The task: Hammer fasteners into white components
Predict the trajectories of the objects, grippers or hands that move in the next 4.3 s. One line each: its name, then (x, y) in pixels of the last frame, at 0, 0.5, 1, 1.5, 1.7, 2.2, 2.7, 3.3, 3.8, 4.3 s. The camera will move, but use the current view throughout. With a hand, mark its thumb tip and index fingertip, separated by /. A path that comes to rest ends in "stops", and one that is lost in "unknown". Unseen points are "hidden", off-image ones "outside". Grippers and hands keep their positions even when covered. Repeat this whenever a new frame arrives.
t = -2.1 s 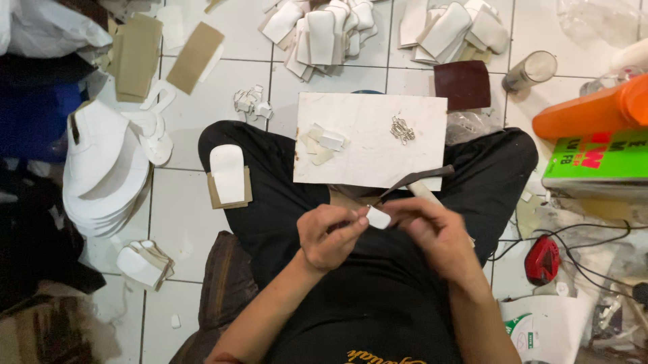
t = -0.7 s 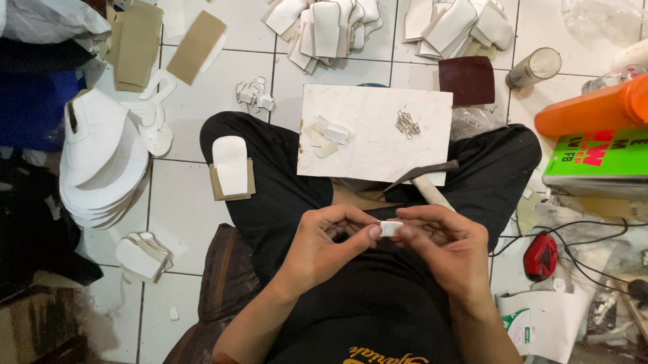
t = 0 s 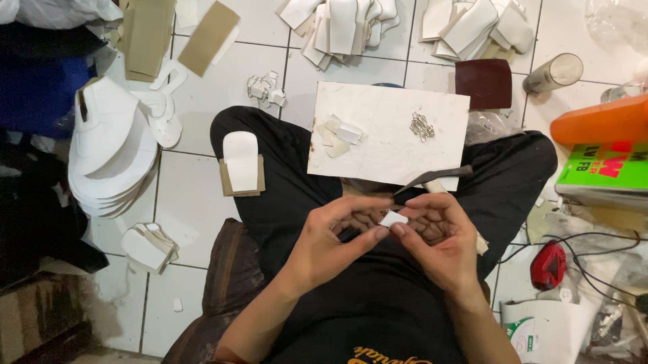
small white tab: (347, 135) (347, 135) (347, 135) (349, 132) (350, 131) (308, 102) (340, 160) (363, 166) (376, 174) (398, 195)
small metal ring fastener: hidden hidden hidden hidden hidden hidden hidden (439, 134) (433, 138) (407, 186)
left hand: (385, 231)/(389, 205) (254, 92)/(256, 90) (260, 81)/(258, 67) (346, 138)/(347, 139) (346, 144)/(347, 143) (298, 98)/(314, 92) (345, 161)/(347, 150) (367, 169)/(367, 163) (380, 177)/(381, 172) (398, 198)/(394, 193)
right hand: (396, 227)/(412, 205) (404, 207)/(406, 193) (425, 182)/(428, 174) (437, 149)/(441, 142) (433, 133)/(438, 125) (431, 129)/(435, 129) (437, 137)/(435, 122) (449, 134)/(451, 126) (457, 131)/(458, 130) (409, 197)/(419, 184)

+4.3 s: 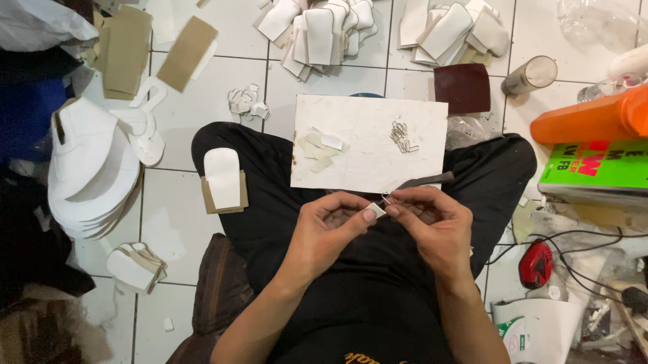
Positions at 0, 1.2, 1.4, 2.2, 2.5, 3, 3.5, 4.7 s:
small white tab: (375, 210) (385, 217) (378, 222) (374, 233) (374, 233) (373, 229) (379, 219) (388, 220)
small metal ring fastener: (386, 199) (391, 218) (389, 225) hidden hidden (388, 225) (390, 214) (389, 215)
left hand: (375, 214)/(372, 208) (389, 221)/(389, 205) (386, 227)/(390, 211) (391, 235)/(403, 221) (390, 236)/(396, 222) (389, 231)/(392, 218) (392, 224)/(387, 211) (379, 220)/(387, 211)
right hand: (388, 210)/(398, 196) (386, 227)/(393, 212) (386, 233)/(390, 221) (391, 225)/(390, 226) (391, 224)/(389, 229) (391, 220)/(386, 221) (403, 211)/(398, 213) (389, 223)/(400, 214)

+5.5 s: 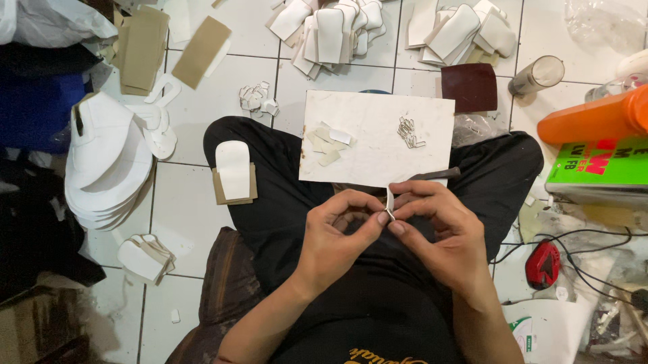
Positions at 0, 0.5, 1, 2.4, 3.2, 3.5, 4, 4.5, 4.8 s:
small white tab: (390, 203) (397, 218) (401, 222) (401, 223) (407, 224) (406, 231) (408, 233) (407, 230) (406, 220)
small metal ring fastener: (391, 215) (387, 222) (389, 223) (388, 222) (394, 223) (392, 232) (393, 232) (392, 231) (393, 220)
left hand: (386, 215)/(383, 207) (387, 228)/(385, 219) (386, 225)/(384, 219) (388, 228)/(389, 225) (393, 231)/(394, 226) (389, 235)/(389, 235) (389, 236)/(389, 234) (388, 230)/(389, 231) (389, 227)/(387, 222)
right hand: (391, 220)/(395, 211) (396, 226)/(403, 224) (399, 230)/(406, 231) (399, 233)/(408, 233) (403, 234)/(415, 238) (405, 238)/(416, 242) (406, 241)/(425, 246) (408, 232)/(428, 215) (406, 222)/(420, 210)

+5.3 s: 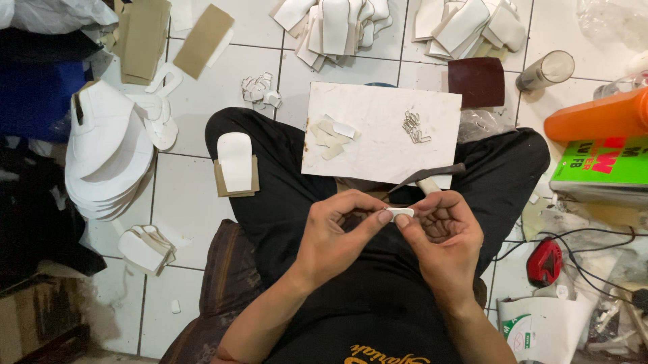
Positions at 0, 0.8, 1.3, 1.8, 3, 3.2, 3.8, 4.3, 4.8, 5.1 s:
small white tab: (400, 212) (384, 212) (375, 216) (381, 211) (381, 226) (387, 220) (390, 211) (390, 197) (393, 173) (385, 156)
left hand: (389, 213)/(388, 209) (383, 212)/(378, 214) (374, 217)/(372, 216) (374, 211)/(372, 214) (372, 207)/(381, 217) (373, 206)/(380, 192) (376, 212)/(378, 211) (378, 201)/(380, 198) (394, 177)/(391, 162) (380, 156)/(384, 149)
right hand: (401, 216)/(422, 207) (390, 215)/(399, 202) (381, 220)/(391, 202) (388, 216)/(404, 194) (388, 226)/(376, 219) (389, 222)/(390, 219) (384, 216)/(397, 188) (386, 199)/(399, 170) (397, 174)/(406, 154) (395, 165)/(386, 154)

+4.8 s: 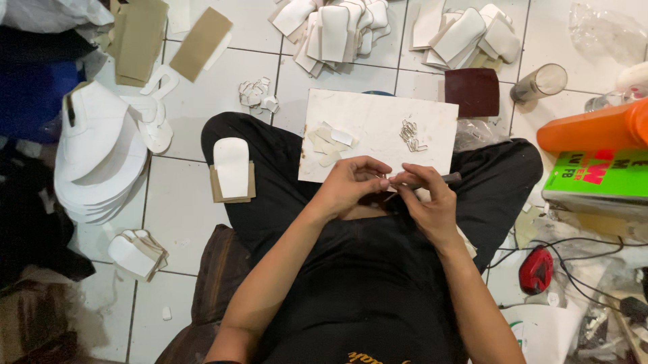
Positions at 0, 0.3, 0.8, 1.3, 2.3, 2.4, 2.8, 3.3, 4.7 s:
small white tab: (390, 183) (381, 165) (384, 163) (378, 163) (374, 164) (376, 164) (375, 166) (376, 165) (375, 210)
hammer with pale handle: (447, 182) (447, 182) (429, 196) (406, 179) (402, 182) (405, 181) (404, 184) (403, 176) (429, 197)
left hand: (391, 187)/(389, 172) (377, 165)/(381, 158) (375, 169)/(374, 163) (376, 170)/(373, 161) (375, 171)/(375, 162) (376, 171)/(375, 161) (375, 170)/(375, 161) (375, 171)/(375, 162) (358, 211)/(373, 211)
right hand: (394, 184)/(403, 164) (392, 175)/(384, 163) (420, 207)/(438, 194) (408, 183)/(400, 196) (402, 189)/(396, 197) (402, 185)/(403, 194) (398, 197)/(396, 195) (403, 180)/(400, 195) (378, 208)/(381, 196)

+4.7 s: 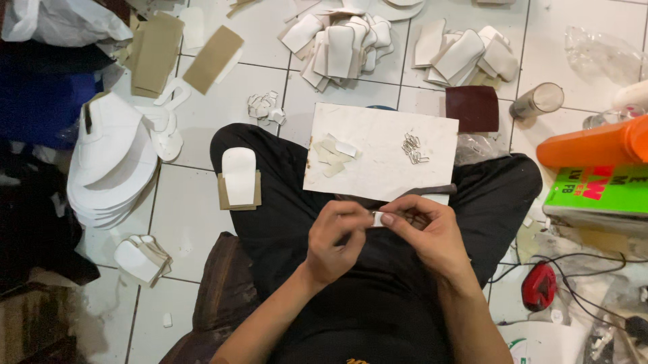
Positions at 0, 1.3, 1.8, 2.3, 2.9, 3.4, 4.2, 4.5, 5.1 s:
small white tab: hidden hidden hidden hidden hidden hidden (342, 137) (369, 178) (402, 226)
small metal ring fastener: hidden hidden hidden hidden hidden (425, 160) (376, 166) (417, 179) (420, 218)
left hand: (362, 219)/(376, 218) (260, 108)/(257, 103) (238, 98)/(235, 97) (245, 95)/(244, 92) (345, 156)/(351, 147) (350, 153)/(353, 145) (340, 139)/(344, 129) (374, 177)/(376, 173) (409, 233)/(411, 212)
right hand: (381, 217)/(384, 206) (526, 305)/(559, 299) unknown

